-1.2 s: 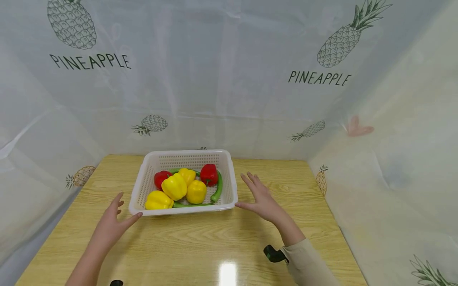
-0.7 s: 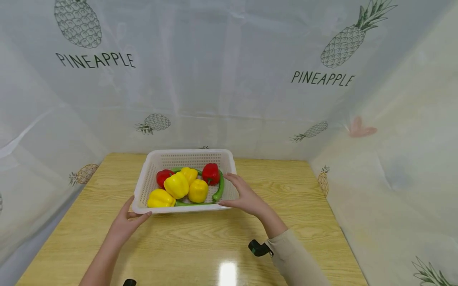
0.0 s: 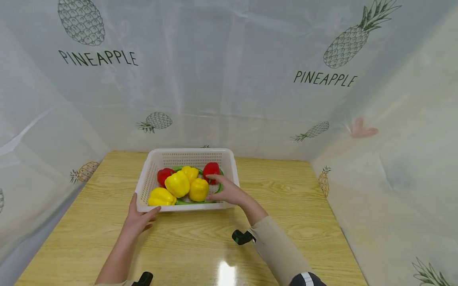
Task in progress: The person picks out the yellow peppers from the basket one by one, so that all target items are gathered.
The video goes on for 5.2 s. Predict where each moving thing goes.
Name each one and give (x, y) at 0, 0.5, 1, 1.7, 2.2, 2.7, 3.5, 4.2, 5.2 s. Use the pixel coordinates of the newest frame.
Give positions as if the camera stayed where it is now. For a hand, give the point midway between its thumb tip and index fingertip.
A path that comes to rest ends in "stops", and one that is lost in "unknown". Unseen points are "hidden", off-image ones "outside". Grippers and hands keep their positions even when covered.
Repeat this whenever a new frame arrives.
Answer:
yellow bell pepper: (199, 190) (199, 190) (199, 189) (199, 189) (199, 190) (201, 189) (214, 178) (235, 169) (251, 170)
right hand: (204, 189) (203, 186) (198, 186) (197, 186) (198, 186) (199, 185) (213, 174) (233, 167) (250, 171)

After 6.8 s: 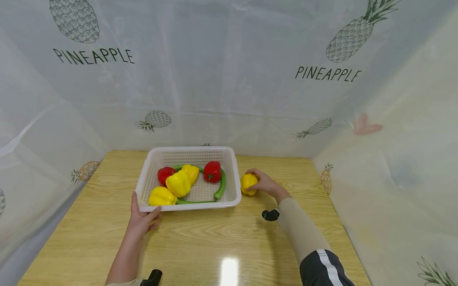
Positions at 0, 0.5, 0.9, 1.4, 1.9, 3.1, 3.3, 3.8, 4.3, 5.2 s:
yellow bell pepper: (178, 184) (178, 184) (178, 184) (178, 184) (178, 184) (178, 184) (178, 184) (169, 187) stops
right hand: (248, 184) (249, 185) (250, 184) (245, 173) (227, 172) (183, 182) (179, 183) (173, 187) (168, 186) (166, 184)

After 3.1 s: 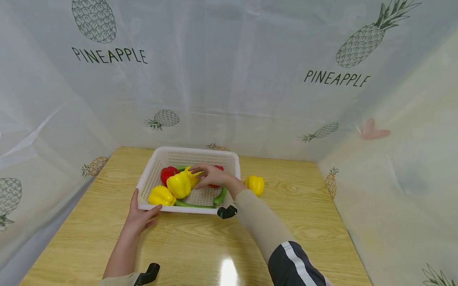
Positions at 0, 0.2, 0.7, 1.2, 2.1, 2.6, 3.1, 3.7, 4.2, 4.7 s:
yellow bell pepper: (179, 185) (179, 185) (178, 185) (177, 183) (177, 183) (182, 183) (193, 179) (210, 174) (231, 172) (249, 176)
right hand: (190, 181) (187, 182) (181, 185) (176, 184) (174, 182) (178, 182) (189, 176) (207, 170) (229, 170) (249, 173)

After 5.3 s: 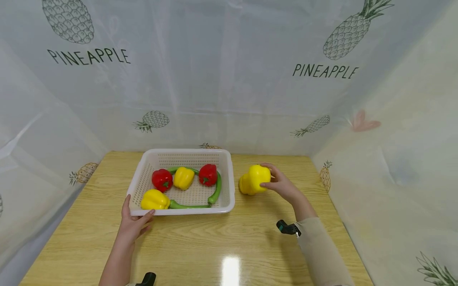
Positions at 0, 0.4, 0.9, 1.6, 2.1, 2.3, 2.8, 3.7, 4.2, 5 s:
yellow bell pepper: (259, 178) (268, 182) (273, 185) (271, 187) (271, 187) (270, 187) (270, 187) stops
right hand: (261, 176) (270, 181) (276, 185) (273, 187) (273, 188) (273, 188) (274, 188) (272, 180) (252, 176) (217, 180)

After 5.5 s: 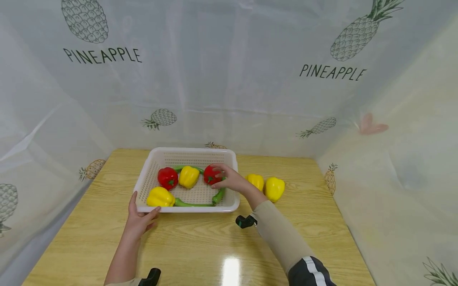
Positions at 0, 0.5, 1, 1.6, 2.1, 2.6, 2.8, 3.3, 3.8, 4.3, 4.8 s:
yellow bell pepper: (189, 177) (189, 177) (189, 177) (188, 177) (185, 182) (183, 185) (182, 185) (183, 184) (184, 185) (183, 188) (188, 182)
right hand: (211, 177) (202, 175) (194, 176) (187, 176) (186, 182) (188, 185) (188, 186) (185, 182) (184, 182) (183, 185) (186, 182)

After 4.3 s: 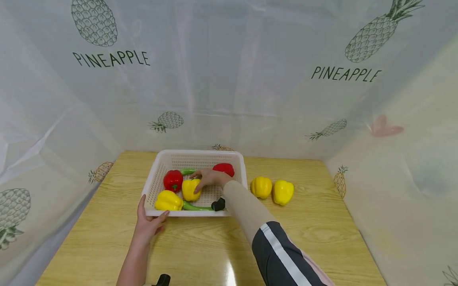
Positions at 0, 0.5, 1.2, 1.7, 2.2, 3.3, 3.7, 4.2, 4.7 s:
yellow bell pepper: (191, 190) (196, 185) (201, 180) (216, 180) (230, 180) (258, 194) (270, 194) (286, 194) (298, 197)
right hand: (191, 187) (194, 185) (198, 180) (214, 175) (230, 176) (262, 192) (274, 192) (291, 194) (305, 197)

